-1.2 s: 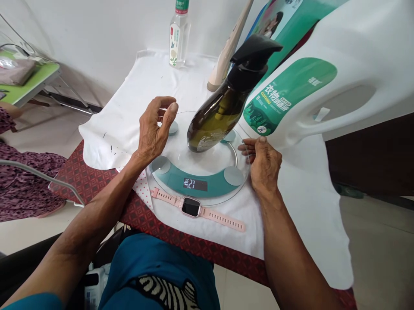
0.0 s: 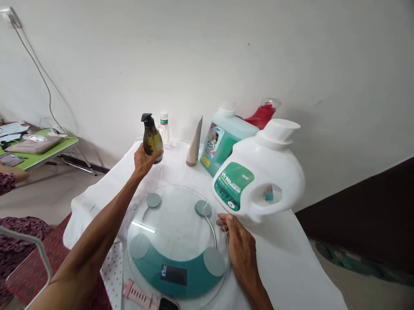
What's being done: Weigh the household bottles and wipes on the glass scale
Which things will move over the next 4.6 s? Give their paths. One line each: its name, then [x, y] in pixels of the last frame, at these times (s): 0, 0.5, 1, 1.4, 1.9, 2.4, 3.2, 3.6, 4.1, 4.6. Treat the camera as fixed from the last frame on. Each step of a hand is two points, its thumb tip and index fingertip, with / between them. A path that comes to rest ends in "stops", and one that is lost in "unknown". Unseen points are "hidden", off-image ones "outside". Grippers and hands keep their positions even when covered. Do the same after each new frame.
dark green pump bottle: [153, 141] [151, 128] [156, 128] stops
beige squeeze tube: [195, 145] [195, 145] [195, 145] [195, 145] [194, 138] [178, 177] [186, 195] stops
left hand: [161, 151]/[151, 146] [158, 137]/[150, 133] [160, 142]/[153, 135] [175, 136]/[165, 126] [190, 139]/[190, 142] [176, 181]/[174, 180] [138, 182]/[145, 189] [141, 186]/[144, 190] [142, 191]/[144, 191] [183, 228]/[175, 199]

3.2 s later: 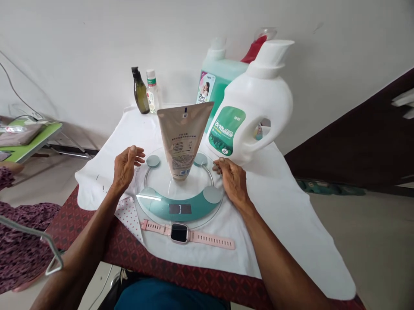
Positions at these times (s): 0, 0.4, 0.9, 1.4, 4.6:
beige squeeze tube: [182, 140] [182, 140] [182, 140] [183, 137] [358, 4]
white detergent jug: [251, 110] [251, 110] [251, 110] [251, 110] [292, 54]
left hand: [135, 142]/[144, 152] [140, 148]/[144, 153] [142, 153]/[144, 155] [185, 171]/[174, 151] unknown

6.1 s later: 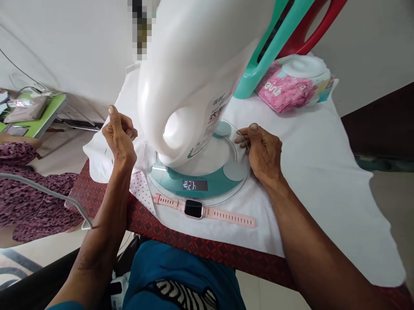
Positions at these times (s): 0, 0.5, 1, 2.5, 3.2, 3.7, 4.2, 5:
white detergent jug: [197, 73] [197, 73] [193, 70] [132, 29] stops
pack of wet wipes: [296, 84] [296, 84] [296, 84] [296, 84] [299, 73] [311, 89] [367, 71] [200, 146]
left hand: [108, 100]/[125, 132] [108, 102]/[129, 128] [177, 99]/[159, 140] outside/[105, 31] [355, 89]/[334, 64] [317, 113]/[328, 63] [396, 74]/[353, 57] [202, 149]/[189, 117]
right hand: [256, 121]/[235, 135] [255, 121]/[235, 136] [260, 117]/[237, 135] [260, 115]/[239, 132] [254, 123]/[254, 140] [250, 125]/[252, 139] [249, 124]/[242, 139] [259, 118]/[236, 137]

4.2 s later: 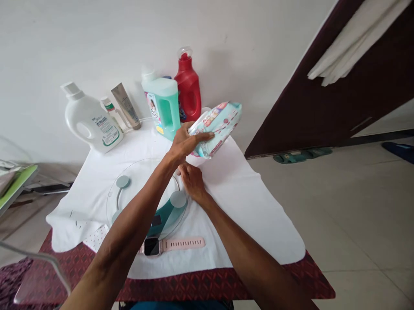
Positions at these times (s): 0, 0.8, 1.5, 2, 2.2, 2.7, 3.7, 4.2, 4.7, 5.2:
pack of wet wipes: [215, 128] [150, 187] [148, 189] [148, 189] [149, 186] [151, 183] [108, 151] [107, 155] stops
green detergent jug: [162, 106] [162, 106] [162, 106] [162, 106] [162, 106] [162, 106] [162, 106] [162, 107] [145, 115] [114, 110]
left hand: [214, 134]/[203, 125] [136, 193]/[131, 171] [93, 177]/[107, 180] [101, 178]/[116, 178] [143, 196]/[134, 173] [145, 201]/[135, 176] [116, 150]/[94, 138] [184, 93]/[177, 106] [140, 97]/[142, 113] [76, 98]/[89, 131]

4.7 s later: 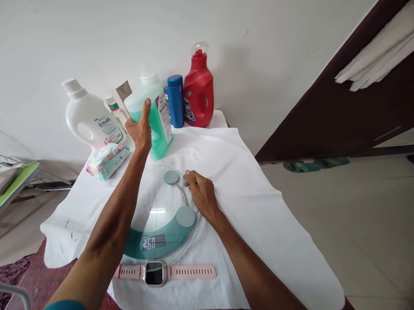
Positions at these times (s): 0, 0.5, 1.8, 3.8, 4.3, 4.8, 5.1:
green detergent jug: [151, 118] [118, 112] [139, 154] hidden [126, 116] [123, 115] [121, 115]
left hand: [148, 99]/[148, 116] [72, 99]/[87, 138] unknown
right hand: [188, 170]/[184, 184] [185, 171]/[182, 184] [184, 175]/[183, 186] [187, 175]/[189, 191] stops

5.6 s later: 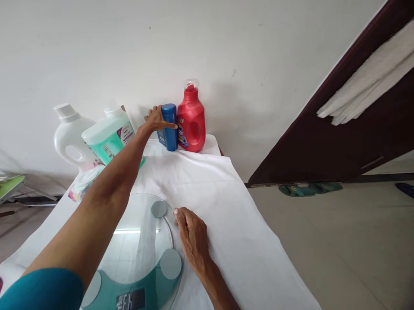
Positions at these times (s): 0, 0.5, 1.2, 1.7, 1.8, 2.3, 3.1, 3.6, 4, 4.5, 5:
blue plastic bottle: [168, 127] [168, 127] [164, 136] [119, 209] [112, 219] [105, 220] [105, 220] [105, 220] [104, 222] [85, 221] [22, 225]
left hand: [176, 128]/[165, 110] [177, 134]/[166, 112] [168, 141]/[156, 133] [127, 225]/[108, 207] [120, 236]/[100, 217] [62, 220]/[88, 200] [78, 220]/[82, 237] [72, 223]/[81, 238] [77, 256]/[89, 216] [88, 231]/[86, 216] [36, 224]/[20, 222]
right hand: [178, 208]/[181, 226] [178, 207]/[181, 226] [176, 207]/[176, 225] [173, 209]/[174, 225] [172, 210]/[174, 225] [171, 210]/[173, 227] [169, 210]/[173, 226] [167, 211]/[172, 226] stops

